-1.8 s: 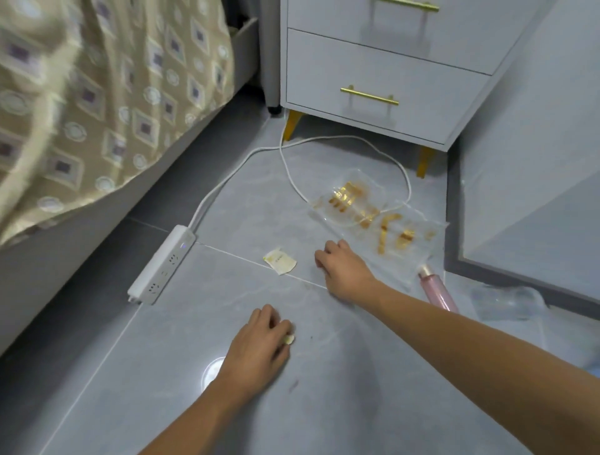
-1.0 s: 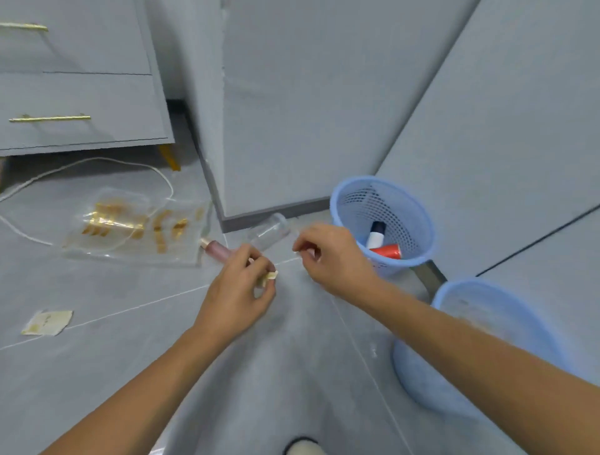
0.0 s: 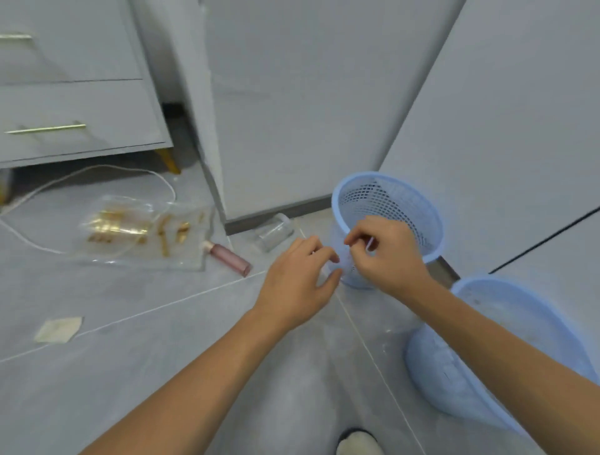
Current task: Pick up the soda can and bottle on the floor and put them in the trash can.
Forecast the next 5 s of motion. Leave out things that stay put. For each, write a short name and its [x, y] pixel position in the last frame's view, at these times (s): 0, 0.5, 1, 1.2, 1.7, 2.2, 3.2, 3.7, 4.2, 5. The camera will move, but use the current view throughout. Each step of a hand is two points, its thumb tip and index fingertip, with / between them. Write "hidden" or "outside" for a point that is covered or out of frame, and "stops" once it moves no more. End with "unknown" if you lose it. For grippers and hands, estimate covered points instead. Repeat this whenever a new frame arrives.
clear plastic bag with orange stains: [142, 234] [142, 234] [140, 256] [156, 283] [154, 321] [143, 333] [114, 301] [130, 322] [144, 321] [293, 274]
small white and yellow wrapper: [59, 329] [59, 329] [59, 329] [59, 329] [59, 329] [59, 329] [59, 329] [59, 329] [57, 328] [208, 249]
left hand: [341, 270]/[336, 261] [166, 301]/[164, 284] [134, 304]/[123, 287] [130, 323]/[122, 313] [101, 339]/[98, 325] [56, 348]/[74, 334] [83, 321]/[88, 304] [84, 332]/[80, 311] [65, 321]/[37, 317] [209, 245]/[210, 252]
right hand: [360, 242]/[350, 244] [188, 279]/[175, 260] [162, 324]/[141, 302] [161, 344]/[143, 340] [204, 299]/[200, 279] [185, 276]/[172, 281] [142, 287]/[133, 285] [141, 305]/[133, 286] [158, 308]/[157, 297] [312, 270]/[314, 256]

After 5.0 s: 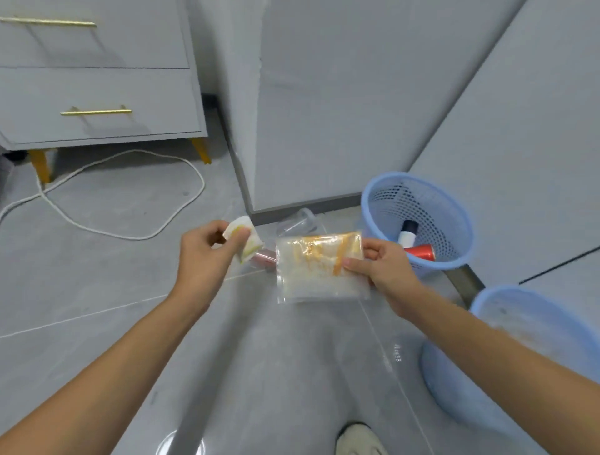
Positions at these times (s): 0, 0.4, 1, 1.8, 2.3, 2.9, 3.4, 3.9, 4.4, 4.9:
clear plastic bag with orange stains: [322, 267] [540, 325] [538, 393] [492, 364] [509, 359] stops
small white and yellow wrapper: [243, 236] [509, 293] [526, 365] [490, 362] [470, 361] stops
pink cosmetic bottle: [263, 259] [263, 259] [263, 259] [263, 259] [263, 259] [263, 259] [256, 267] [273, 233] [400, 175] hidden
clear plastic cup: [298, 225] [298, 225] [298, 225] [298, 225] [298, 225] [298, 225] [297, 237] [301, 244] [438, 191] [408, 230]
left hand: [245, 231]/[246, 239] [522, 293]/[503, 289] [528, 368]/[516, 345] [467, 355]/[469, 343] [544, 353]/[526, 318] [284, 281]/[286, 259] [247, 272]/[253, 256] [279, 241]/[266, 230] [394, 181]/[399, 163] [408, 208]/[403, 188]
right hand: [341, 265]/[343, 252] [568, 331]/[569, 319] [550, 377]/[562, 391] [500, 396]/[501, 365] [534, 351]/[542, 350] [321, 264]/[316, 248] [315, 237]/[298, 221] [314, 254]/[319, 229] [434, 205]/[453, 174] [412, 214]/[423, 192]

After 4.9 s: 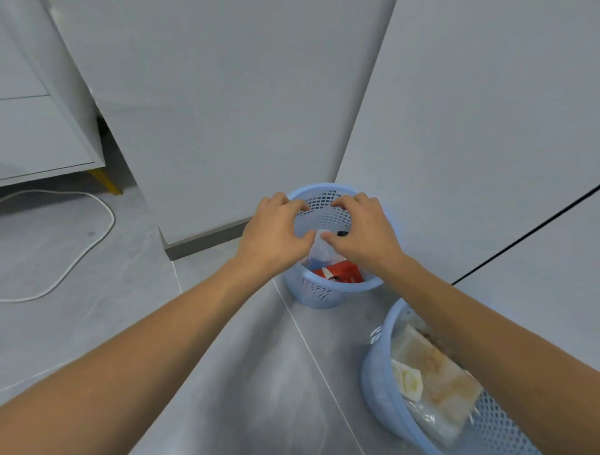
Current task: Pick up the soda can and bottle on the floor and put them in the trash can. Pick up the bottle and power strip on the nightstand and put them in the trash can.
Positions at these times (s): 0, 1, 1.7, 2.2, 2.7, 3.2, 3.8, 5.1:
lime green bottle with white cap: hidden outside outside outside outside outside [318, 152] [298, 231]
clear bottle with white cap and red-white label: hidden outside outside outside outside hidden [370, 188] [352, 216]

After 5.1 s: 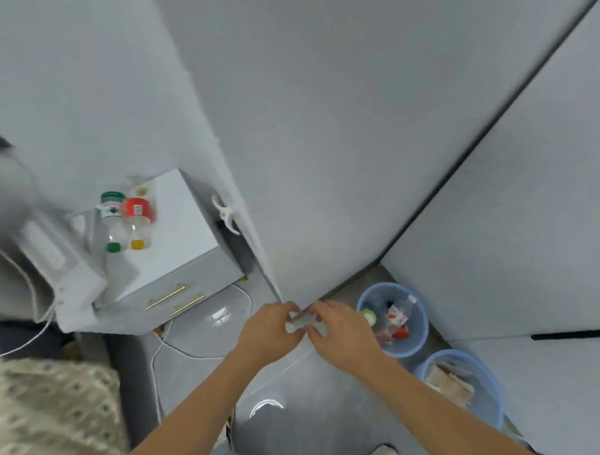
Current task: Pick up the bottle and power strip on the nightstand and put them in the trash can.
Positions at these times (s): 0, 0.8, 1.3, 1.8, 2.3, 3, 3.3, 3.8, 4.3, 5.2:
water bottle with green label and cap: [113, 220] [113, 220] [120, 213] [131, 223] [156, 310] [356, 337] [377, 314] [374, 308] [376, 308] hidden
bottle with red label and yellow cap: [139, 216] [139, 216] [144, 209] [160, 225] [195, 307] [394, 351] [409, 332] [399, 307] [389, 316] hidden
left hand: [305, 326]/[301, 309] [100, 232]/[91, 215] [130, 221]/[107, 208] [136, 233]/[114, 216] [167, 329]/[130, 303] [378, 356]/[351, 323] [392, 330]/[375, 312] [387, 315]/[372, 313] [385, 306]/[378, 300] [72, 310]/[51, 292]
right hand: [304, 322]/[307, 312] [117, 237]/[135, 217] [125, 220]/[152, 207] [133, 236]/[166, 223] [173, 331]/[195, 302] [394, 368]/[410, 352] [409, 343]/[423, 336] [405, 311]/[414, 307] [390, 307]/[394, 300] [99, 318]/[101, 294]

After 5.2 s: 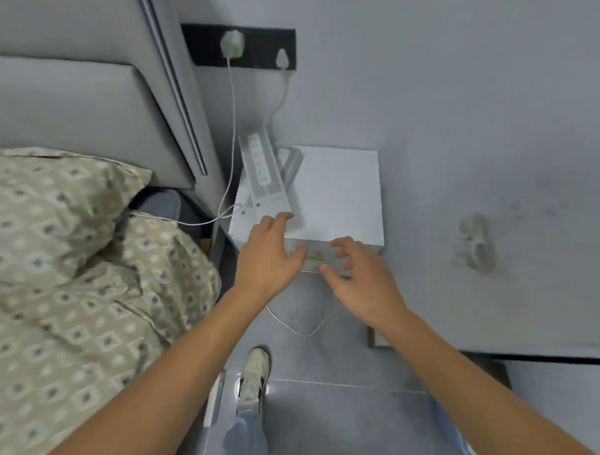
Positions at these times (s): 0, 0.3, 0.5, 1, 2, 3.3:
long boxed white power strip: [263, 174] [264, 174] [269, 175] [301, 187] [401, 410] outside
grey and white power strip box: [281, 171] [281, 171] [261, 203] [273, 201] [345, 395] outside
left hand: [303, 243]/[292, 215] [250, 224]/[242, 203] [249, 211]/[251, 193] [286, 210]/[265, 182] [391, 446]/[364, 383] outside
right hand: [323, 266]/[330, 244] [253, 191]/[271, 167] [244, 182]/[260, 163] [288, 198]/[302, 171] outside/[440, 436] outside

